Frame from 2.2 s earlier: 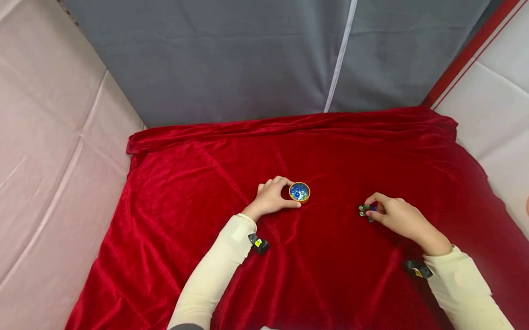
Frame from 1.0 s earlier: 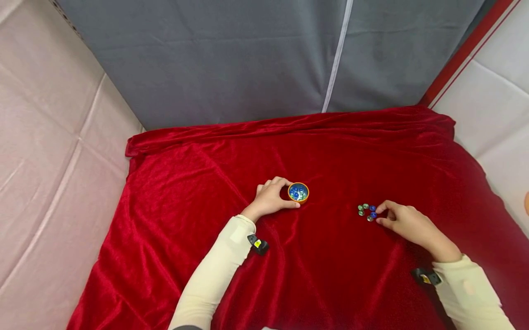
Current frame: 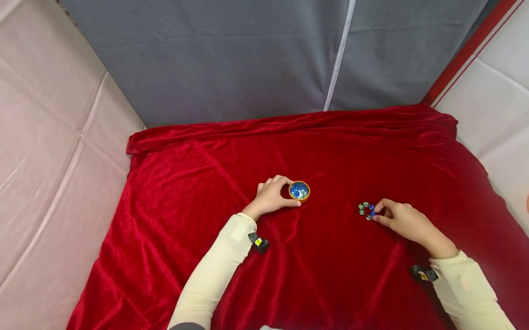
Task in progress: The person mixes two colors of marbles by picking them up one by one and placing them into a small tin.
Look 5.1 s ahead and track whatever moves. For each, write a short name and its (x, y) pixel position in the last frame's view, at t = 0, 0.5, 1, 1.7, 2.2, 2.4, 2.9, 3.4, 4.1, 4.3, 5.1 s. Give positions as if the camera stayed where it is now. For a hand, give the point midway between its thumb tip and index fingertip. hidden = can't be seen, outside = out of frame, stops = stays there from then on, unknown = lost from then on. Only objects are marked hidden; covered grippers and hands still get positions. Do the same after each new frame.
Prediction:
blue marble: (373, 214) (375, 212) (371, 203) (349, 190) (330, 186) (324, 185) (311, 185) (305, 185) hidden hidden hidden
right hand: (378, 217) (381, 215) (375, 206) (353, 193) (334, 189) (328, 188) (315, 187) (308, 188) (315, 190) (325, 191) (359, 207)

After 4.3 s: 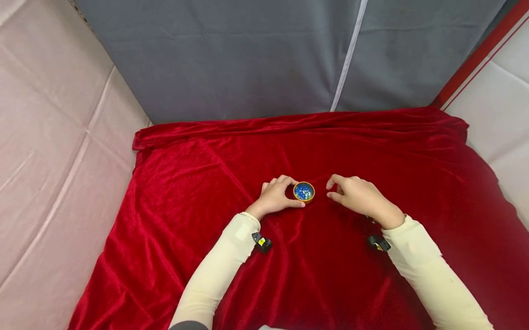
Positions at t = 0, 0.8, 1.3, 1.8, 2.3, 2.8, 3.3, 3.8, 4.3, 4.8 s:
green glass marble: (374, 221) (374, 221) (374, 221) (374, 221) (375, 221) (374, 218) (360, 201) (340, 191) (323, 187) (313, 189)
right hand: (330, 194) (365, 210) (379, 219) (380, 223) (379, 224) (378, 222) (363, 205) (344, 195) (326, 190) (316, 191)

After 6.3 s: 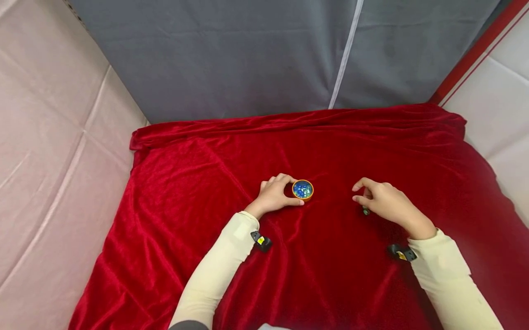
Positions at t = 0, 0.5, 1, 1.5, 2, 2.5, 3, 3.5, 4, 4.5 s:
blue marble: hidden hidden (376, 207) (376, 207) (376, 207) (376, 207) (377, 208) (378, 199) (360, 188) (333, 185)
right hand: (356, 196) (372, 199) (382, 207) (381, 209) (380, 210) (380, 210) (381, 211) (381, 202) (362, 191) (336, 188)

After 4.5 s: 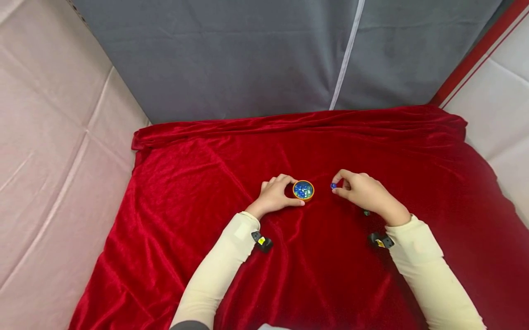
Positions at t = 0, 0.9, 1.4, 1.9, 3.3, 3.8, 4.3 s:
blue marble: (333, 185) (309, 186) hidden hidden hidden hidden hidden
right hand: (335, 189) (312, 189) (316, 189) (339, 192) (375, 208) stops

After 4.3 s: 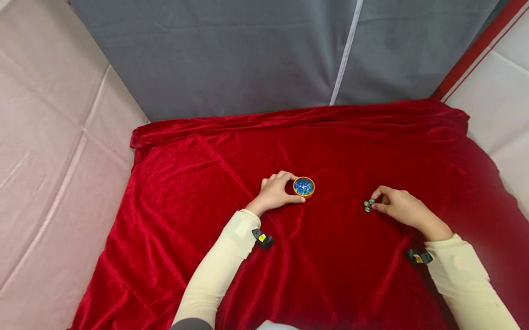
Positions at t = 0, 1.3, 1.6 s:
green glass marble: (372, 201) (342, 181) (327, 182)
right hand: (376, 205) (346, 185) (332, 185)

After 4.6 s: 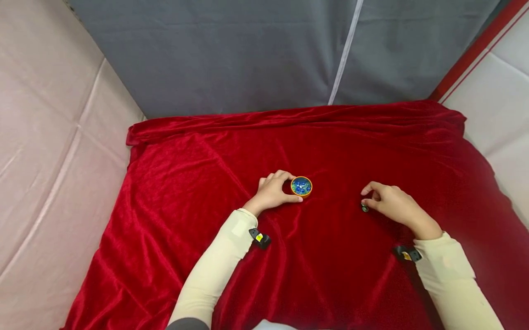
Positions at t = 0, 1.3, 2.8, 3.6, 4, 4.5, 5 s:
green glass marble: (365, 209) (365, 209) (363, 204) (338, 191) (325, 191) (314, 191) (308, 185)
right hand: (365, 200) (372, 213) (369, 207) (343, 194) (330, 193) (317, 191) (310, 189)

